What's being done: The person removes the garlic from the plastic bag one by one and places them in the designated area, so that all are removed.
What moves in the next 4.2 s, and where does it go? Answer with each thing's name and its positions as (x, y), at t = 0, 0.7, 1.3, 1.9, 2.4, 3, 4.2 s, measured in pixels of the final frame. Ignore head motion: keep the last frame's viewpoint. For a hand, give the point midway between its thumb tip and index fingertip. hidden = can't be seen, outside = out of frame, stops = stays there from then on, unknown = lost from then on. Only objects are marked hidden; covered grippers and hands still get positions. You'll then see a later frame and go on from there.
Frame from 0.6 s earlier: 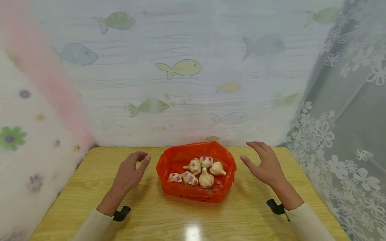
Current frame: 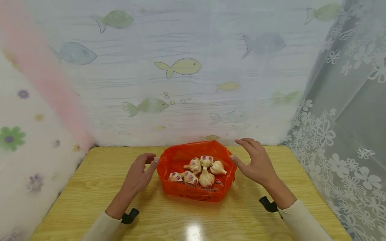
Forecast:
left hand: (155, 158) (160, 158) (162, 157) (163, 159) stops
right hand: (231, 150) (216, 154) (209, 160) (201, 167) (198, 170) (201, 178) (200, 177)

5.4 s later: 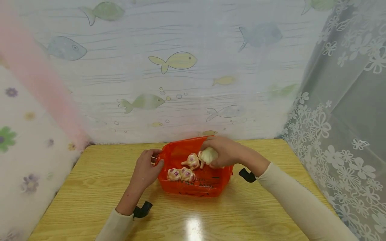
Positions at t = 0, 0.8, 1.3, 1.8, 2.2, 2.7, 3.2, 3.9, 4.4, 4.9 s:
white garlic bulb: (209, 156) (219, 146) (230, 143) (237, 146) (242, 149) (242, 153) (241, 155) stops
right hand: (205, 158) (215, 147) (225, 144) (233, 146) (238, 151) (238, 154) (237, 156) (237, 158) (235, 154) (233, 146)

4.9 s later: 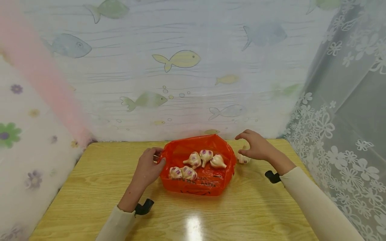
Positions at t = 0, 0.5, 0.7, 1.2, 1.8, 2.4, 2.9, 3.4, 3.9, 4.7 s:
white garlic bulb: (217, 161) (217, 161) (217, 161) (217, 161) (217, 161) (217, 161) (214, 163) (214, 164) (213, 164) (210, 159)
right hand: (235, 146) (228, 143) (226, 144) (217, 147) (211, 152) (210, 160) (211, 161) (210, 163) (210, 165) (206, 160)

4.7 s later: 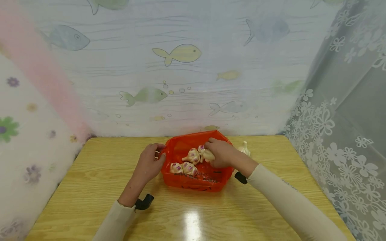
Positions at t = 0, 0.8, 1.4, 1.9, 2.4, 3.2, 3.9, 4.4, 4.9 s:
white garlic bulb: (209, 155) (208, 149) (216, 142) (222, 137) (232, 136) (242, 138) (251, 141) (255, 145) (256, 149)
right hand: (206, 157) (205, 148) (212, 141) (219, 136) (229, 134) (239, 137) (248, 141) (252, 144) (253, 147)

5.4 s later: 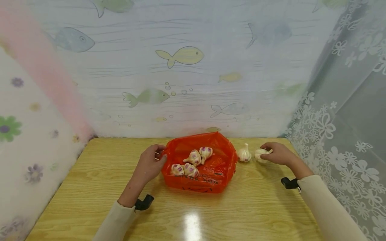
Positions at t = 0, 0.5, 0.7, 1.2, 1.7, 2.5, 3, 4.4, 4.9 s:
right hand: (259, 152) (259, 151) (259, 152) (259, 148) (256, 143) (245, 138) (237, 136) (218, 139) (212, 141)

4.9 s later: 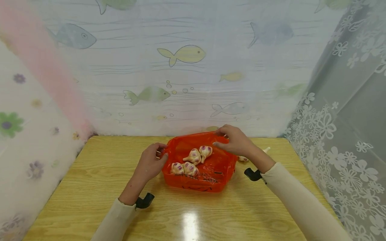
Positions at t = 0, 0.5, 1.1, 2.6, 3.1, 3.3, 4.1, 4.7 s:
right hand: (212, 140) (208, 141) (204, 144) (203, 148) (203, 150) (202, 152) (201, 154) (201, 148)

